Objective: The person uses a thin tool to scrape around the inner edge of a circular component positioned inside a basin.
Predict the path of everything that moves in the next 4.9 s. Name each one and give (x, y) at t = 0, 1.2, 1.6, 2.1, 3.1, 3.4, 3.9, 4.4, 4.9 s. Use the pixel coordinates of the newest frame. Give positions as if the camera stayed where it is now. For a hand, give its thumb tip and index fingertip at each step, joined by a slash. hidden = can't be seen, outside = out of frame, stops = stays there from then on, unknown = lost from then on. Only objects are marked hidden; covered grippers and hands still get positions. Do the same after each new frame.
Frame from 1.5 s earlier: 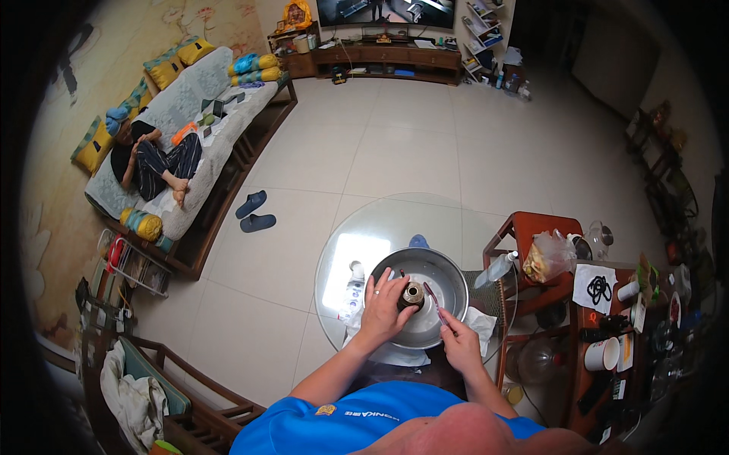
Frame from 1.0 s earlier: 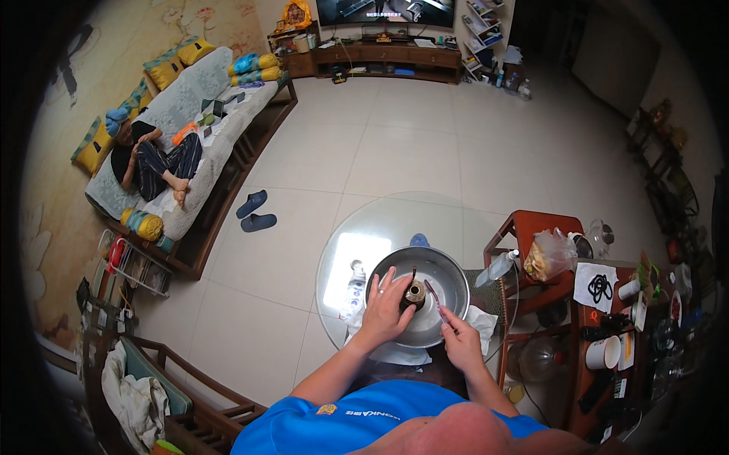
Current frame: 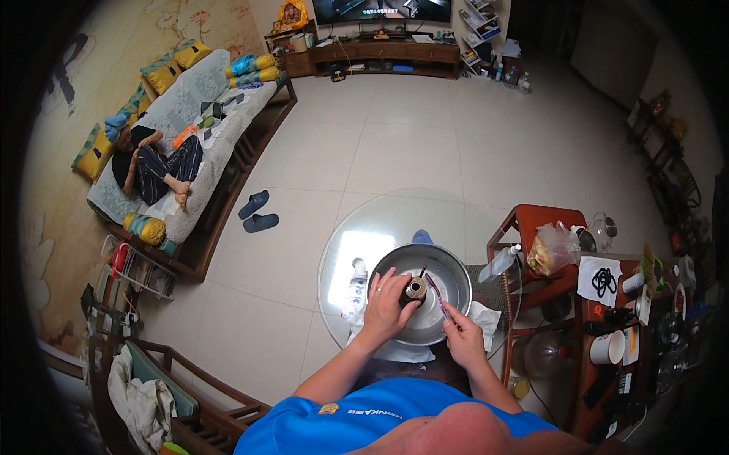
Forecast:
pink toothbrush: (440, 298) (439, 299) (440, 298) (440, 299) (440, 326) (440, 326) (440, 326) (440, 326) (434, 321)
right hand: (445, 325)/(442, 308) (446, 321)/(443, 304) (445, 322)/(443, 304) (444, 323)/(445, 303) (448, 323)/(446, 297) (452, 402)/(426, 403) (425, 416)/(447, 403) (444, 423)/(411, 413) (423, 326)/(416, 295)

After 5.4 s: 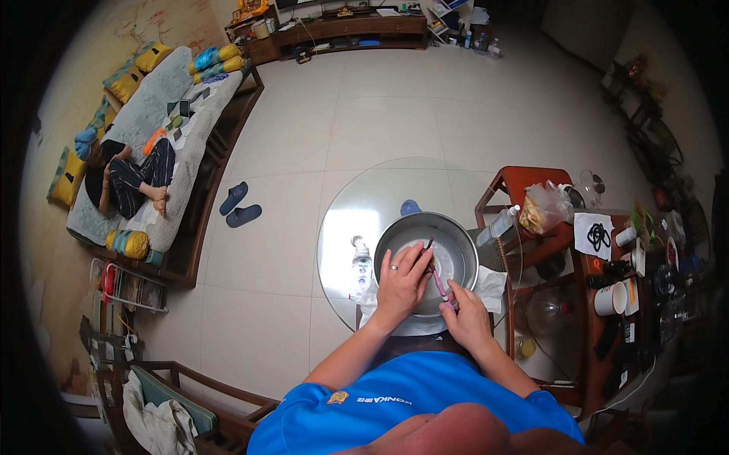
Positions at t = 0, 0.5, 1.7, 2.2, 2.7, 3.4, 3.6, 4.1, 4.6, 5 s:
pink toothbrush: (440, 287) (461, 271) (447, 268) (444, 274) stops
left hand: (428, 275)/(430, 251) (426, 279)/(420, 247) (420, 274)/(407, 251) stops
right hand: (443, 307)/(450, 283) (464, 296)/(465, 278) (458, 296)/(451, 273) (449, 300)/(447, 280) (447, 303)/(444, 285) stops

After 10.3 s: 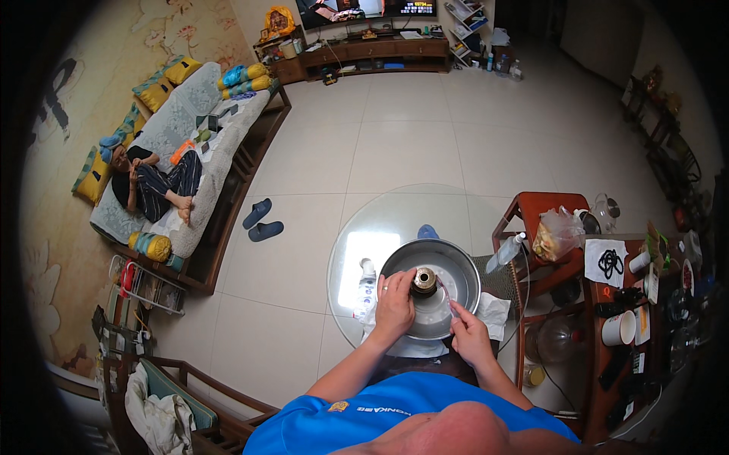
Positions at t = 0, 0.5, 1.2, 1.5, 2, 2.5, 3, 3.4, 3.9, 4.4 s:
left hand: (407, 295)/(413, 270) (411, 294)/(411, 268) (425, 298)/(419, 272) stops

